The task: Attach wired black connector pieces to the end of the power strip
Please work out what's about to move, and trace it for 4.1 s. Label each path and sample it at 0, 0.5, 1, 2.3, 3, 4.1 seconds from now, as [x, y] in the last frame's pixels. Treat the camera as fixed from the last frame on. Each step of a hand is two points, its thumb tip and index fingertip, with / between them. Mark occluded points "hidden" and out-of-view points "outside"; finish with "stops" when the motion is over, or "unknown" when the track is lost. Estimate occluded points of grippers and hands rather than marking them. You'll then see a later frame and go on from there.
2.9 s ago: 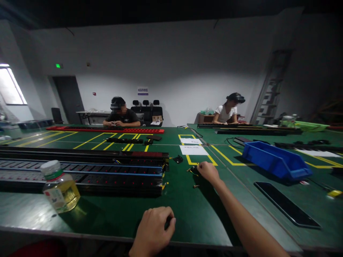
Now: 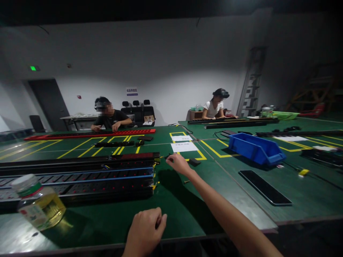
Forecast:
right hand: [168, 160]/[168, 161] [153, 161]/[153, 163] [153, 160]/[155, 161] [199, 159]/[200, 163] [192, 167]/[193, 170] [191, 169]/[193, 171]

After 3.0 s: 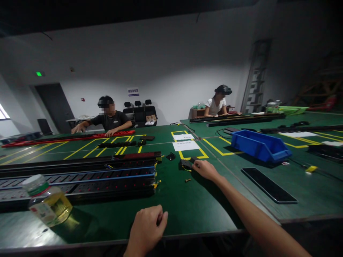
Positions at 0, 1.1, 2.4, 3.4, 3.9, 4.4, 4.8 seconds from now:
right hand: [193, 166]/[195, 169] [192, 168]/[194, 170] [193, 168]/[194, 170] [193, 167]/[194, 170] [190, 167]/[195, 170] [188, 186]/[189, 181] [187, 177]/[189, 179]

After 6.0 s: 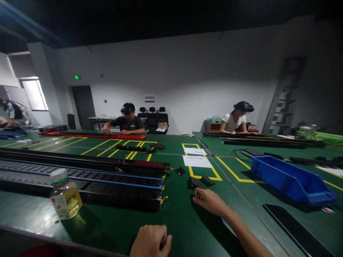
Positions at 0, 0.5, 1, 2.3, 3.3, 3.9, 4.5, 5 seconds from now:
small black plastic end piece: [162, 243] hidden hidden hidden hidden [170, 208] [169, 208] [155, 196]
right hand: [194, 200]/[196, 201] [195, 199]/[195, 201] [195, 198]/[196, 200] [195, 198]/[197, 201] [187, 199]/[188, 202] [170, 205]/[173, 207] [174, 200]/[176, 204] [171, 198]/[173, 207]

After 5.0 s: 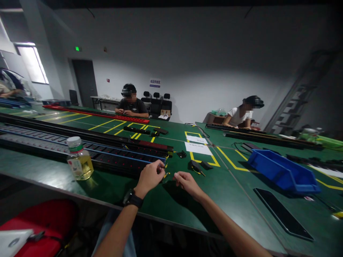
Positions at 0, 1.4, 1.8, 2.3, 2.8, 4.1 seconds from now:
right hand: [174, 173]/[174, 180] [170, 171]/[172, 176] [172, 175]/[169, 170] stops

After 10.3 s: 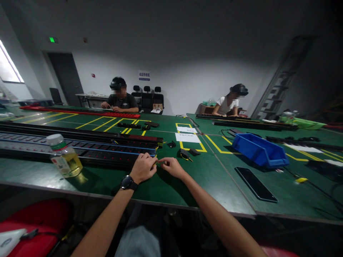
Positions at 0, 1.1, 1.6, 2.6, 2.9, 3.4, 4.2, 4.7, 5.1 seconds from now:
right hand: [162, 165]/[158, 163] [189, 150]/[189, 147] [197, 153]/[197, 151] [197, 151]/[195, 147] [196, 152]/[194, 148] [196, 150]/[195, 149] [196, 152]/[197, 153] [181, 154]/[181, 149] [183, 153]/[184, 153]

